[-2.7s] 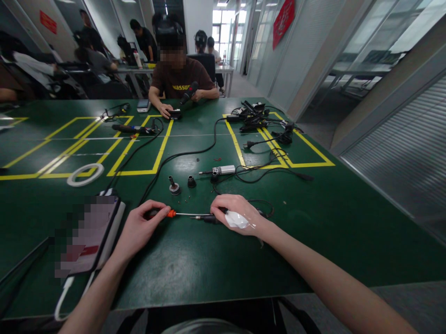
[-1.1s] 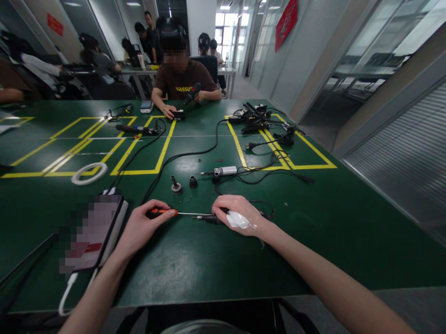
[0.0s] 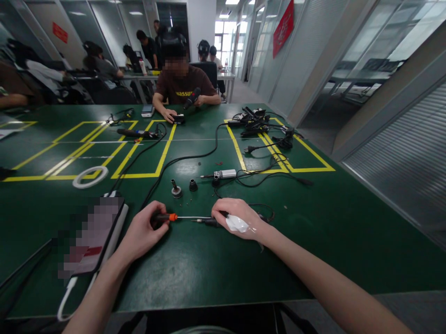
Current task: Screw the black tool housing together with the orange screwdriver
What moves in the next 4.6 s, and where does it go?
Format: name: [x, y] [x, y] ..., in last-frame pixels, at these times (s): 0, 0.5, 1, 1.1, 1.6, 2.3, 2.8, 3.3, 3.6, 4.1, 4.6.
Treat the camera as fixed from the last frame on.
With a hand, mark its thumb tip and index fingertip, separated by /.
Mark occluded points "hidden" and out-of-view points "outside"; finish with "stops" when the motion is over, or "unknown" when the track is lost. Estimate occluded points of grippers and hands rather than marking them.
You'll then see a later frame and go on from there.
left hand: [167, 223]/[165, 218] [164, 219]/[164, 216] [163, 218]/[162, 213] [163, 218]/[161, 213] [161, 217]/[156, 216] [159, 220]/[159, 220] [159, 220]/[158, 219] [160, 218]/[158, 218] [162, 216]/[160, 216] [164, 216]/[161, 219] [163, 216]/[159, 221]
right hand: [213, 213]/[214, 220] [210, 213]/[214, 221] [204, 211]/[209, 219] stops

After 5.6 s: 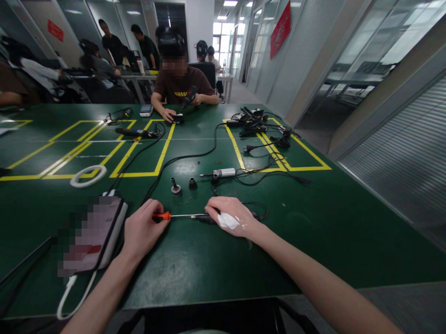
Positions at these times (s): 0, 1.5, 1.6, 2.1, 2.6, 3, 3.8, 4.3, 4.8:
left hand: [164, 215]/[159, 218] [163, 214]/[158, 218] [164, 213]/[162, 216] [167, 213]/[169, 212] [166, 214]/[160, 215] [172, 213]/[167, 214] [163, 216]/[165, 210] [163, 215]/[162, 213] [167, 212]/[170, 212]

